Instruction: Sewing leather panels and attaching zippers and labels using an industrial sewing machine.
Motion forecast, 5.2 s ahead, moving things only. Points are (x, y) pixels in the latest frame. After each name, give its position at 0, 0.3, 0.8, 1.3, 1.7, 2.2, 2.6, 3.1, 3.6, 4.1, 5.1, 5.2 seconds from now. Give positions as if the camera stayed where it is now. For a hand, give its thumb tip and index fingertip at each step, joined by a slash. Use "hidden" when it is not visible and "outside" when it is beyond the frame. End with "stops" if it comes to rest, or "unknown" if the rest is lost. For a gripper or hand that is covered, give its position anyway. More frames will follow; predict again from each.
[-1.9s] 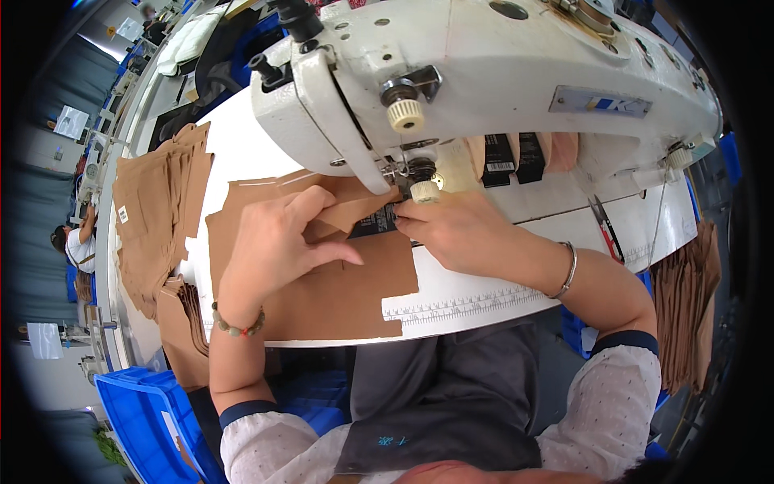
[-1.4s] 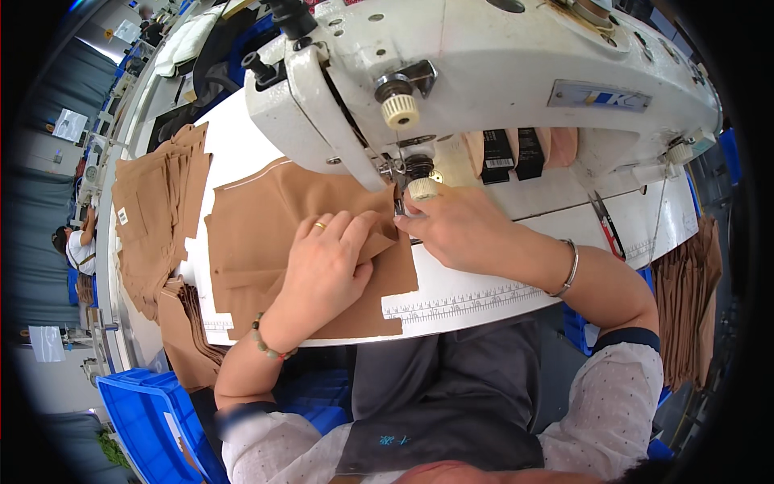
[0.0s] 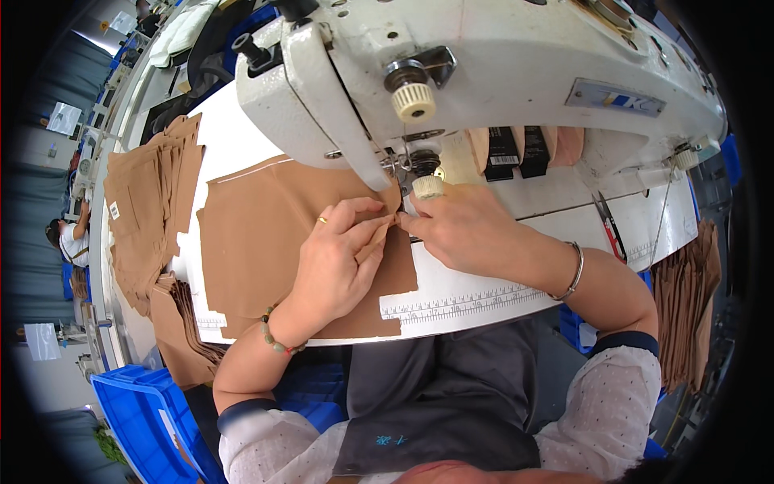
brown two-layer fabric panel: (300, 248) (300, 247) (301, 246) (300, 246) (298, 233) (294, 220) (295, 224) (293, 224) (290, 207) (286, 194) (281, 186) (284, 186)
left hand: (375, 239)/(389, 219) (378, 242)/(390, 222) (385, 255)/(396, 223) (381, 261)/(404, 226) (382, 239)/(401, 207) (376, 223)/(386, 197) (374, 246)/(383, 235) (378, 239)/(387, 227) (377, 224)/(391, 210) (372, 206)/(384, 194) (355, 193)/(373, 171) (336, 187)/(342, 162)
right hand: (423, 235)/(421, 228) (422, 232)/(410, 222) (431, 210)/(420, 202) (424, 227)/(401, 212) (430, 212)/(422, 206) (436, 203)/(436, 198) (428, 217)/(425, 210) (438, 250)/(436, 247) (434, 236)/(421, 228) (428, 210)/(429, 204) (427, 217)/(420, 211) (424, 226)/(418, 221)

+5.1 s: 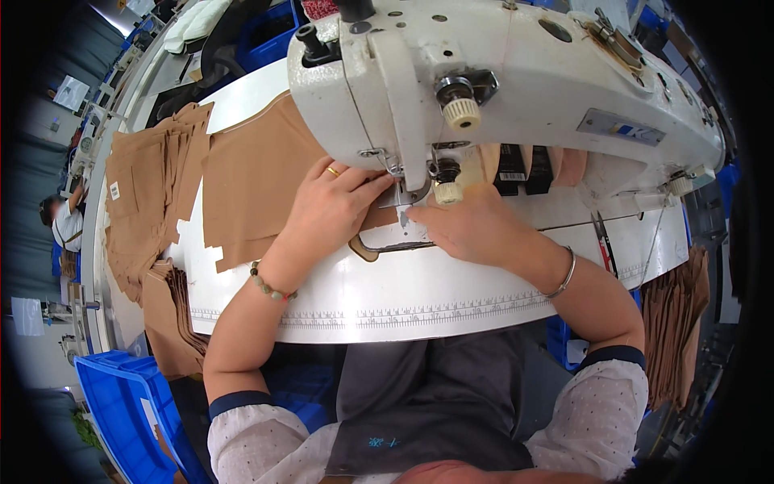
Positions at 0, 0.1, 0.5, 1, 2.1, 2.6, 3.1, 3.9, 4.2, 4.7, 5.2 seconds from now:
brown two-layer fabric panel: (293, 181) (296, 182) (304, 234) (316, 268) (335, 282) stops
left hand: (365, 196)/(384, 176) (347, 188)/(355, 164) (308, 249)/(287, 228) (381, 208)/(373, 198) (388, 209)/(369, 206) (384, 203)/(375, 198) (385, 199)/(377, 194) (384, 202)/(379, 196) (382, 206)/(388, 197) (377, 208)/(396, 191) (377, 206)/(397, 189)
right hand: (432, 225)/(426, 219) (429, 234)/(424, 228) (408, 275)/(398, 266) (414, 274)/(409, 264) (417, 264)/(409, 253) (415, 261)/(408, 251) (422, 255)/(412, 245) (419, 255)/(422, 252) stops

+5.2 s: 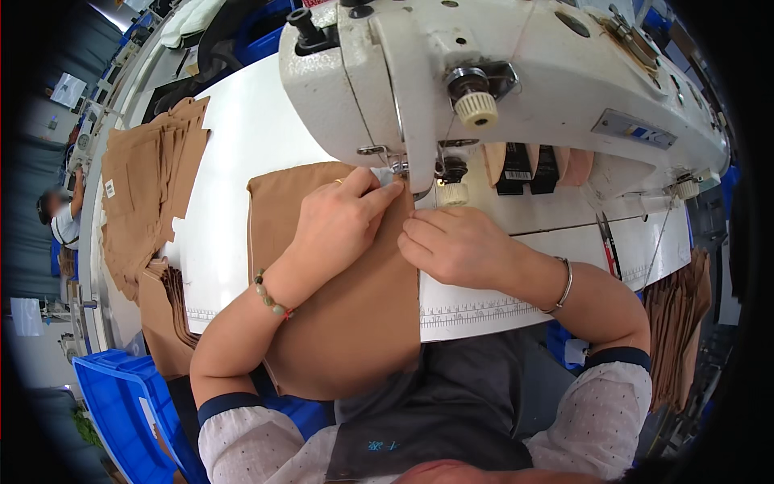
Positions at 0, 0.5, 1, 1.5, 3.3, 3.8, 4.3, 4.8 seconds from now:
brown two-layer fabric panel: (335, 276) (337, 272) (336, 272) (336, 269) (335, 288) (341, 294) stops
left hand: (376, 202)/(397, 185) (382, 225)/(403, 198) (385, 231)/(403, 201) (387, 230)/(404, 200) (384, 378)/(398, 375) (391, 381)/(405, 377) (376, 381)/(381, 378) (256, 341)/(264, 349)
right hand: (421, 250)/(425, 248) (423, 250)/(423, 245) (425, 251)/(424, 245) (426, 251)/(422, 240) (410, 377)/(405, 377) (416, 397)/(413, 401) (427, 403)/(422, 398) (431, 404)/(433, 401)

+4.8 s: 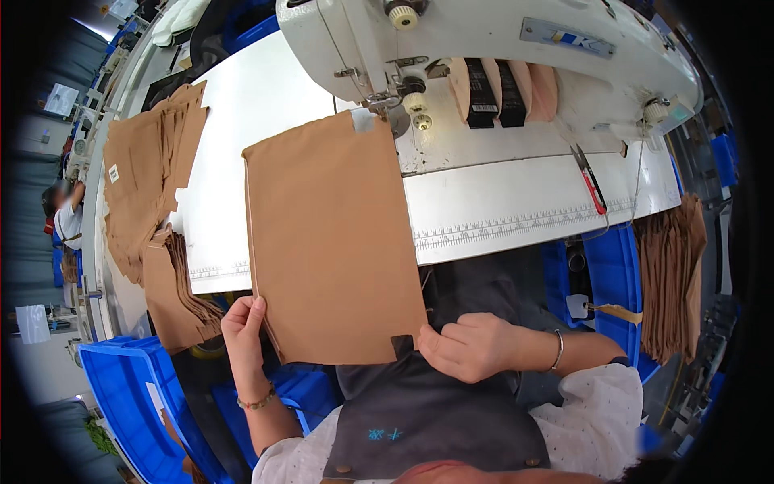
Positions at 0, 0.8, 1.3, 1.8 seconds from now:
brown two-layer fabric panel: (331, 240) (323, 224) (320, 205) (321, 196)
left hand: (257, 297)/(265, 305) (250, 285)/(253, 293) (242, 251)/(243, 261) (248, 233)/(247, 242)
right hand: (431, 343)/(433, 339) (430, 328)/(431, 319) (419, 299)/(433, 296) (423, 276)/(425, 269)

